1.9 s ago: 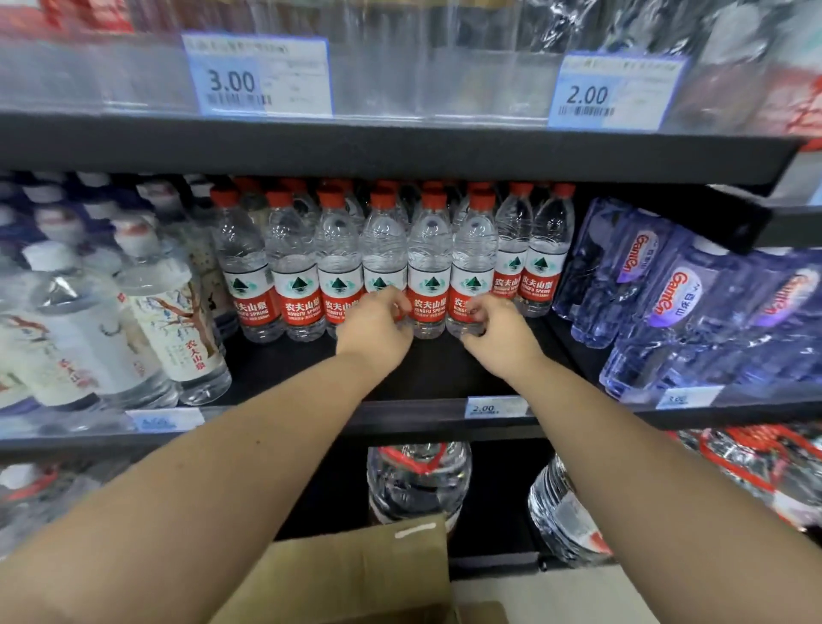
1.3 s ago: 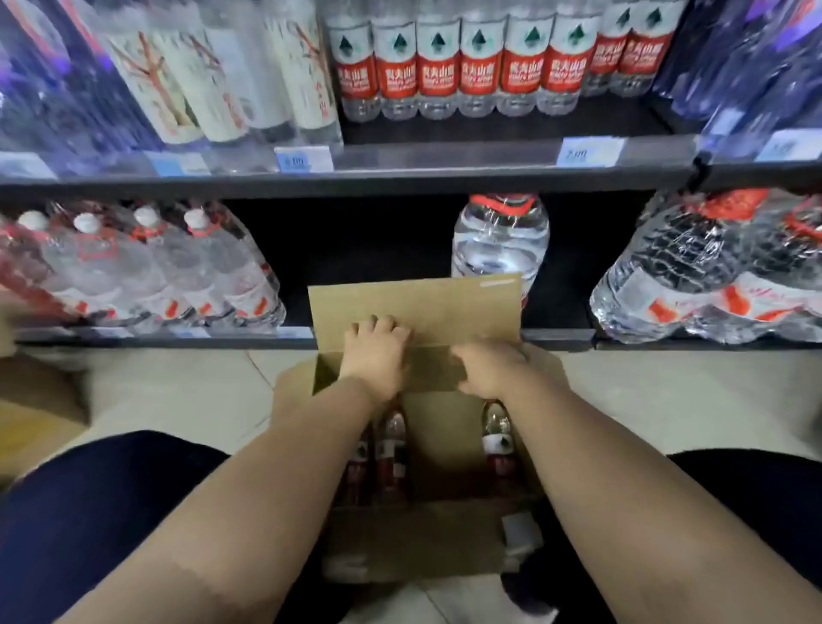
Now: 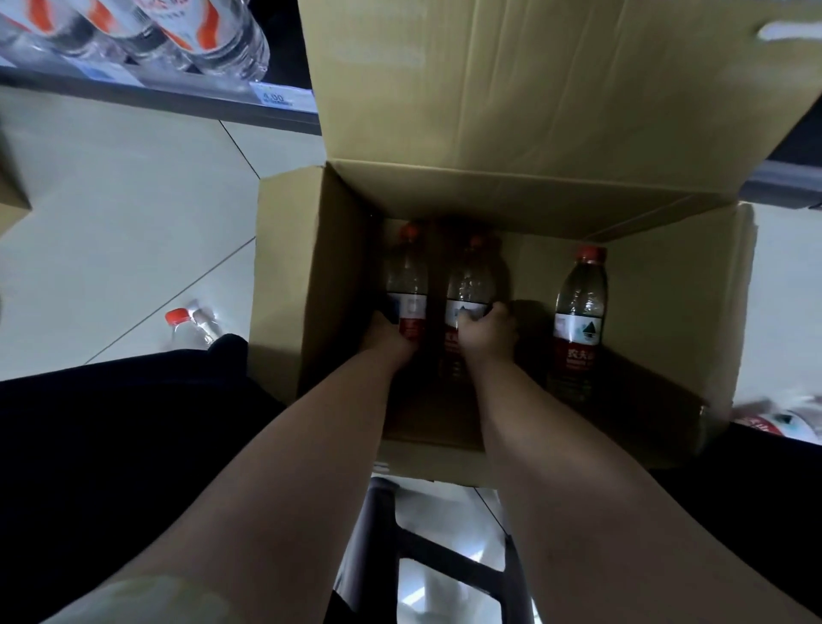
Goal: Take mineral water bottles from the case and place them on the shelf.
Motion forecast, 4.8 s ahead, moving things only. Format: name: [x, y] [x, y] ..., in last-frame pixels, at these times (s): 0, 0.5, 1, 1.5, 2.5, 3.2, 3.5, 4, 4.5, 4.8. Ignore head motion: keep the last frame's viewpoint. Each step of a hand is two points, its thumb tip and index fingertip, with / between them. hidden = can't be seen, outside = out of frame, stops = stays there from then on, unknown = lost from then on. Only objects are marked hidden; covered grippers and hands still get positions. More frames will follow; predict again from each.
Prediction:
small red-capped water bottle: [406, 296] [395, 292] [399, 299] [438, 333] hidden hidden hidden hidden hidden hidden
small red-capped water bottle: [469, 306] [482, 308] [465, 309] [495, 321] hidden hidden hidden hidden hidden hidden
left hand: [428, 329]/[389, 313] [414, 314]/[371, 276] [422, 337]/[403, 327] [458, 326]/[439, 345] unknown
right hand: [463, 311]/[488, 311] [446, 335]/[492, 328] [440, 343]/[474, 331] [471, 334]/[484, 334] unknown

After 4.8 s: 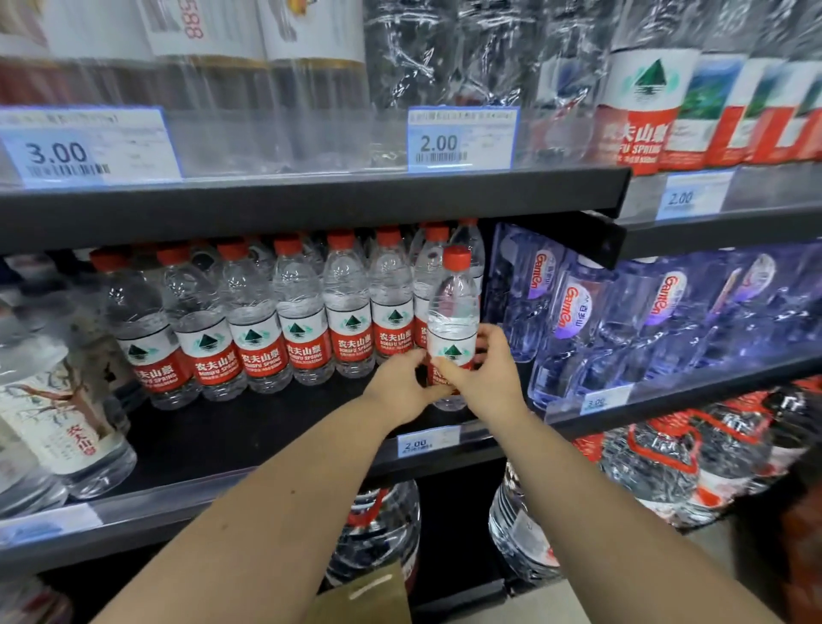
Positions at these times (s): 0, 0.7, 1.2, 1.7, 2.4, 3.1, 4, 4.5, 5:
small red-capped water bottle: [453, 328] [475, 293] stops
small red-capped water bottle: outside outside outside outside outside outside outside outside [151, 409]
left hand: [454, 391]/[440, 356] [413, 370]/[416, 348] [432, 372]/[434, 346] [375, 621]/[370, 569] outside outside outside outside [21, 522]/[46, 469]
right hand: [432, 359]/[467, 330] [472, 330]/[487, 313] [474, 360]/[478, 341] outside/[422, 603] outside outside outside outside [80, 477]/[143, 418]

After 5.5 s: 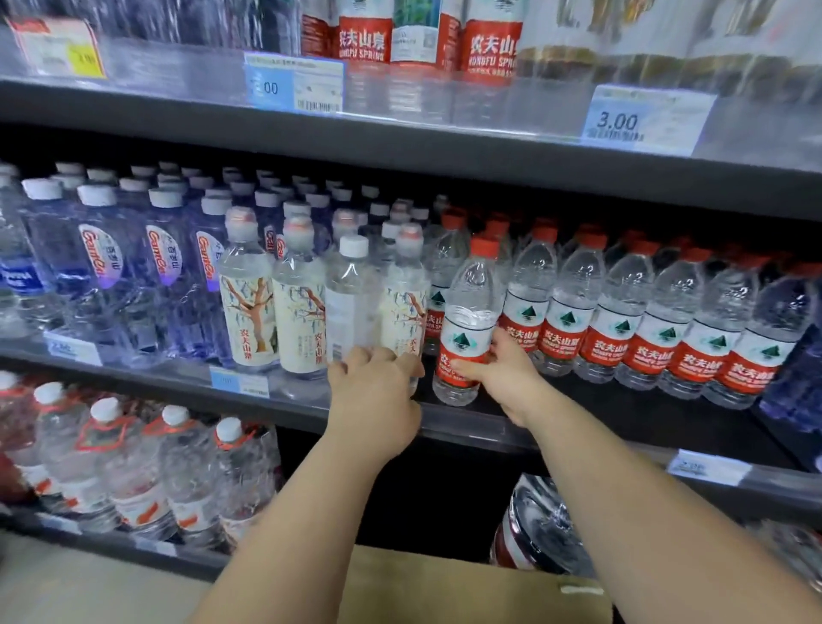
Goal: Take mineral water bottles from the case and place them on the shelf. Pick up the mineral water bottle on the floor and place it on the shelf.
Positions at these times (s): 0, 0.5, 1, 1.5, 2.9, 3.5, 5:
small red-capped water bottle: [467, 322] [447, 305] stops
small red-capped water bottle: hidden hidden hidden hidden outside outside [713, 471]
left hand: [410, 394]/[420, 359] [427, 400]/[437, 367] [485, 429]/[485, 395] outside outside outside [668, 461]/[594, 424]
right hand: [446, 365]/[464, 327] [432, 343]/[459, 323] [518, 431]/[523, 401] outside outside outside [732, 505]/[761, 456]

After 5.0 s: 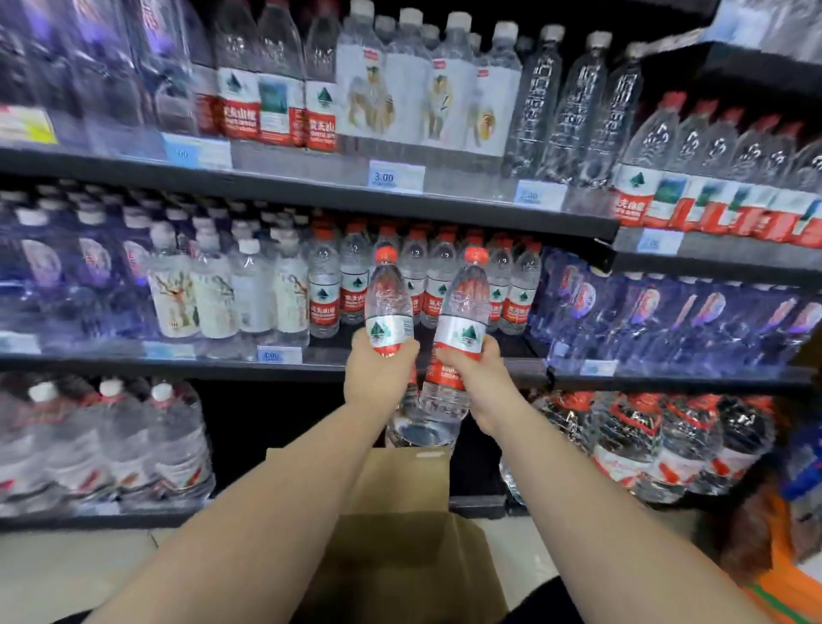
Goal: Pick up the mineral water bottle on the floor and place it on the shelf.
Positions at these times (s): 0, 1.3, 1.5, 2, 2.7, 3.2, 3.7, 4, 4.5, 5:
small red-capped water bottle: [389, 324] [356, 293] [354, 289] stops
small red-capped water bottle: [459, 335] [391, 295] [387, 290] [385, 287] stops
left hand: [409, 340]/[386, 332] [368, 327]/[341, 303] [365, 318]/[340, 301] [357, 314]/[350, 296] [655, 436]/[665, 416] outside outside outside outside outside
right hand: [434, 353]/[458, 336] [378, 320]/[401, 297] [374, 317]/[395, 294] [385, 317]/[397, 300] [703, 487]/[709, 448] outside outside outside outside outside

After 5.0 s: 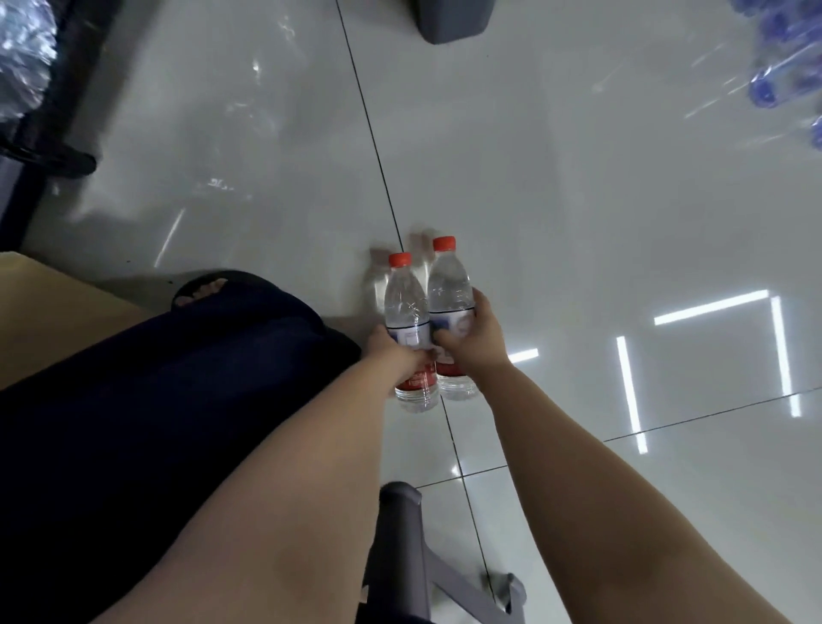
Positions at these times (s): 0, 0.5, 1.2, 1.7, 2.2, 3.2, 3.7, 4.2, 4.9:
small red-capped water bottle: [408, 332] [402, 228] hidden hidden hidden hidden hidden hidden hidden
small red-capped water bottle: [452, 318] [515, 223] hidden hidden hidden hidden hidden hidden hidden
left hand: [445, 355]/[420, 340] [419, 259]/[437, 260] unknown
right hand: [436, 336]/[455, 297] [525, 261]/[478, 236] unknown

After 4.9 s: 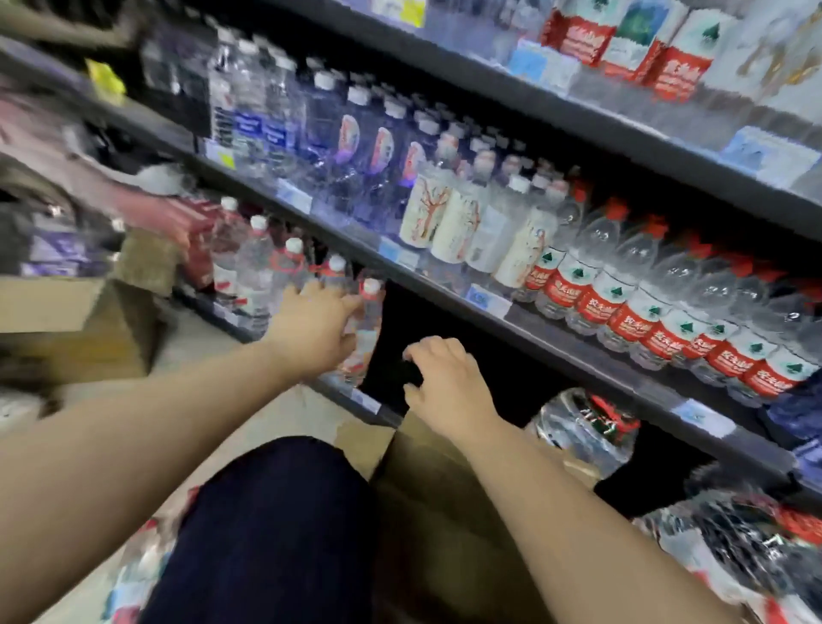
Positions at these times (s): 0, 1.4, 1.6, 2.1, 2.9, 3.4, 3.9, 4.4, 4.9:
small red-capped water bottle: hidden [137, 578] [144, 564] [161, 511] [289, 339] [521, 312] [685, 349] [707, 296] [674, 318]
small red-capped water bottle: hidden [196, 556] [212, 552] [217, 534] [348, 326] [590, 392] [821, 451] outside [741, 338]
left hand: [353, 333]/[357, 311] [167, 568]/[120, 582] [172, 557]/[133, 565] [185, 514]/[163, 505] [308, 364]/[292, 321] [558, 336]/[528, 271] [776, 328]/[678, 282] [763, 293]/[705, 252] [708, 341]/[675, 289]
right hand: [406, 380]/[404, 349] [256, 484]/[241, 478] [229, 501]/[229, 488] [194, 494]/[222, 476] [368, 301]/[377, 282] [614, 337]/[627, 317] outside [820, 313]/outside [703, 339]/[738, 327]

